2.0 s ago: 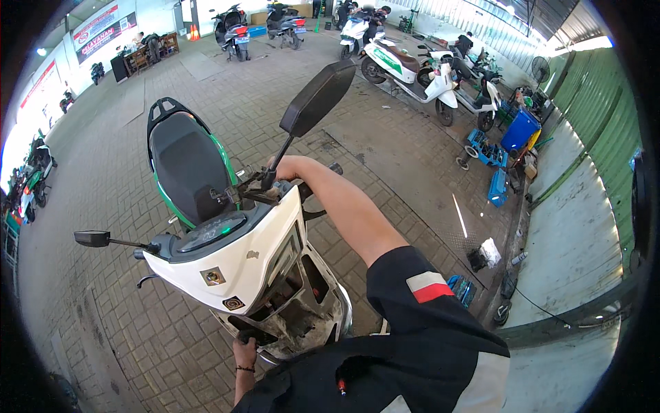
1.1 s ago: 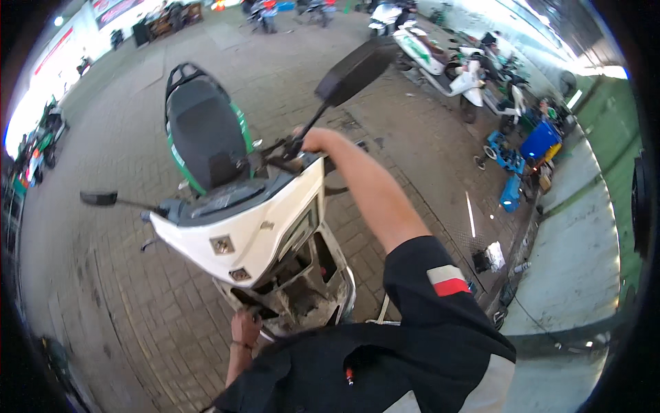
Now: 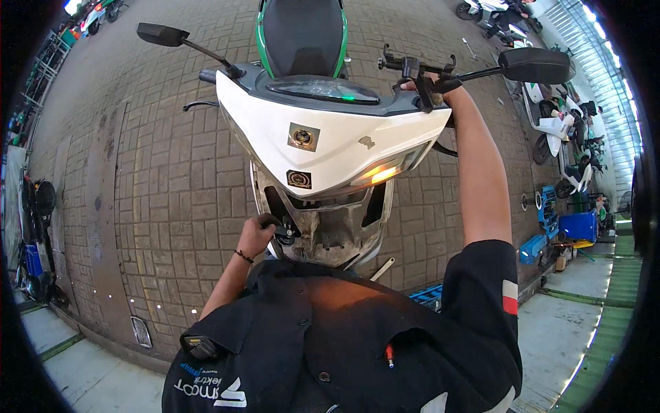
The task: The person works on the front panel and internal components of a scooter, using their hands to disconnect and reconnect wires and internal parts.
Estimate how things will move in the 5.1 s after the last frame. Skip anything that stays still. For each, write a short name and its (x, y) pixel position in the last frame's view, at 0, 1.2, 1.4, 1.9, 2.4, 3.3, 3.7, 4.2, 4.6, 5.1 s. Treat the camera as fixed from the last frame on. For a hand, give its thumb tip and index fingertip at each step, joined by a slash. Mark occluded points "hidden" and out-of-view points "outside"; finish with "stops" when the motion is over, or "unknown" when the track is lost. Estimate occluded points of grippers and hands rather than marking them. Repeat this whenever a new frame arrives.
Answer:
round black scooter horn: (267, 221) (278, 216) (276, 215) (277, 219) (280, 219) (286, 229) stops
left hand: (274, 226)/(276, 224) (270, 225)/(271, 224) (269, 227)/(272, 225) (277, 233)/(280, 227) (277, 234)/(278, 230) (293, 240)/(288, 223) (289, 234)/(283, 224) stops

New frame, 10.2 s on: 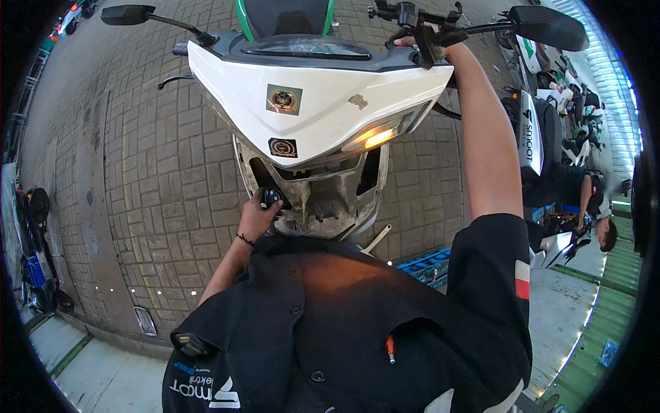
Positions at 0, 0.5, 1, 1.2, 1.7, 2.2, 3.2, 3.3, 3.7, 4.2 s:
round black scooter horn: (271, 197) (269, 198) (271, 198) (270, 198) (267, 193) (263, 194) (257, 192) (257, 193) (261, 191) (255, 188)
left hand: (280, 202)/(268, 190) (281, 202)/(268, 192) (279, 202)/(265, 190) (280, 203)/(267, 191) (277, 199)/(269, 189) (276, 200)/(268, 189) (266, 202)/(258, 183) (264, 208)/(259, 187) (261, 206)/(255, 191) (257, 201)/(249, 188)
right hand: (395, 47)/(398, 37) (395, 46)/(399, 41) (396, 46)/(399, 42) (403, 46)/(407, 40) (394, 52)/(396, 45) (386, 50)/(385, 43) (383, 44)/(383, 39) stops

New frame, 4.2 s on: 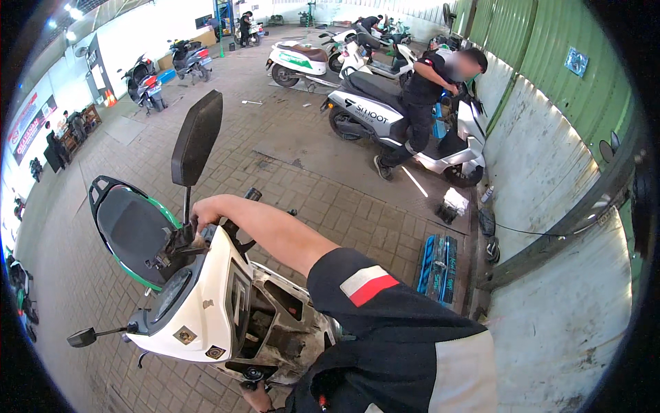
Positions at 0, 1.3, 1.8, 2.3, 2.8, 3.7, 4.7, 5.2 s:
left hand: (262, 380)/(250, 378) (263, 378)/(253, 376) (263, 376)/(255, 375) (265, 380)/(256, 379) (266, 376)/(251, 373) (260, 367)/(241, 362) (260, 366)/(249, 364) (259, 368)/(246, 363)
right hand: (200, 235)/(199, 229) (204, 234)/(200, 227) (204, 236)/(199, 229) (205, 233)/(202, 226) (212, 229)/(209, 222) stops

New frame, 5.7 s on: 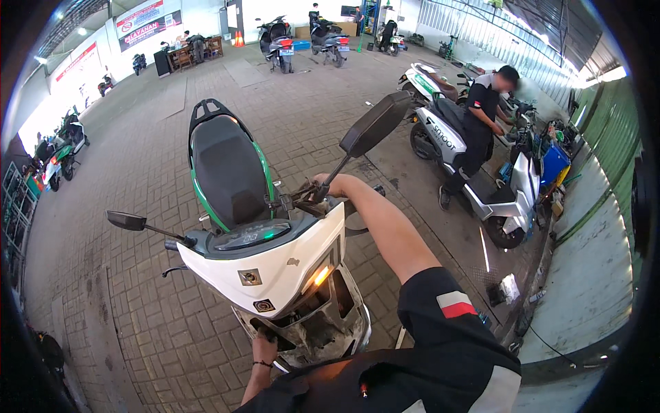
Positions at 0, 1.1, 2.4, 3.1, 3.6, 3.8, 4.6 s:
right hand: (315, 197)/(311, 192) (327, 197)/(320, 195) (335, 191)/(331, 190) (333, 190)/(329, 188) stops

